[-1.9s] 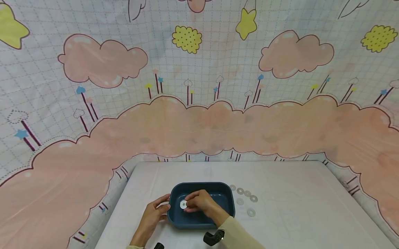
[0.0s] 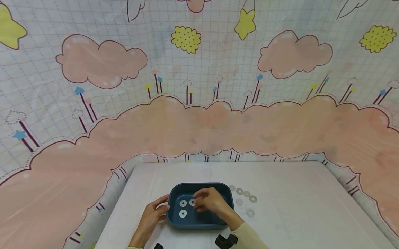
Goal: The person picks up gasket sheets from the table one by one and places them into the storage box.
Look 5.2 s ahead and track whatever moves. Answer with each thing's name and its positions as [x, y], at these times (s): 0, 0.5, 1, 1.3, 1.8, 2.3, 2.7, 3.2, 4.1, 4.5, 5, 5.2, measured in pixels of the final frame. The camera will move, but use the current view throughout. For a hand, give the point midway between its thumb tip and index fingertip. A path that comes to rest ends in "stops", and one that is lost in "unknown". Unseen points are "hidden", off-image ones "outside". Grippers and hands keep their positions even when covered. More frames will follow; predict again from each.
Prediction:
right hand: [190, 200] [200, 193] [211, 191] [220, 191] [234, 190] [243, 191] [248, 192] [249, 193] [249, 198] [249, 199] [251, 199] [252, 198]

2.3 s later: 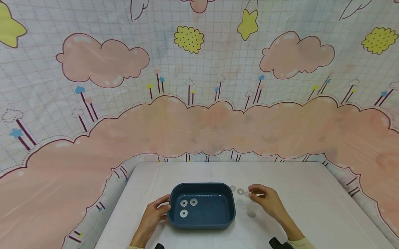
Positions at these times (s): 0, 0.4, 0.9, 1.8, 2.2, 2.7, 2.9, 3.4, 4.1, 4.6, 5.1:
silver round gasket: [255, 200] [255, 200] [255, 200] [254, 199] [254, 199] [255, 200] [257, 200] [257, 200] [252, 194] [248, 189] [241, 184]
right hand: [244, 191] [249, 192] [250, 193] [250, 198] [250, 199] [252, 199] [253, 198] [253, 197] [249, 191] [246, 186] [239, 182]

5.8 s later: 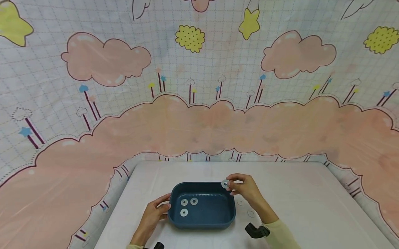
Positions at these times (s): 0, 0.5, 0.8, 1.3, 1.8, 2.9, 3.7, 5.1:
silver round gasket: [225, 184] [214, 187] [209, 189] [201, 194] [197, 200] [196, 210] stops
right hand: [223, 181] [212, 185] [206, 187] [198, 192] [195, 198] [193, 208] [197, 203] [227, 185]

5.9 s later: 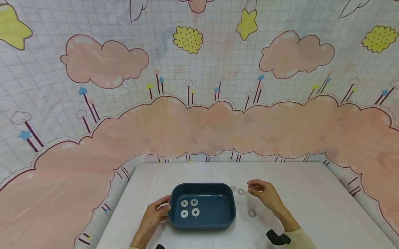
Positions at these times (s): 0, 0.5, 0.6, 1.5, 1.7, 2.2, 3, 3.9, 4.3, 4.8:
silver round gasket: [248, 194] [248, 194] [248, 194] [248, 194] [249, 194] [251, 195] [252, 196] [245, 192] [240, 190] [233, 189]
right hand: [244, 186] [246, 188] [246, 189] [244, 193] [244, 193] [247, 194] [249, 194] [242, 189] [238, 187] [229, 187]

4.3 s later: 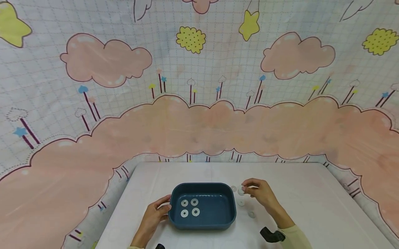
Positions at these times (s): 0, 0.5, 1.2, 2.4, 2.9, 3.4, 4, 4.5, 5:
silver round gasket: [241, 189] [233, 188] [220, 190] [205, 196] [205, 202] stops
right hand: [239, 186] [230, 186] [217, 187] [201, 194] [202, 200] [202, 201] [204, 199] [207, 191] [227, 183]

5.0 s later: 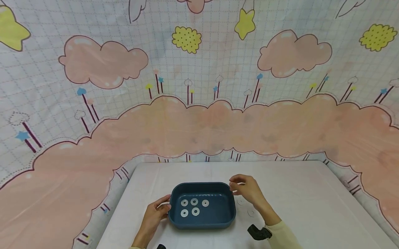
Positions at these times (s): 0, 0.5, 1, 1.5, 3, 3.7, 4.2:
right hand: [225, 182] [240, 180] [245, 186] [248, 198] [248, 212] [251, 208] [248, 204]

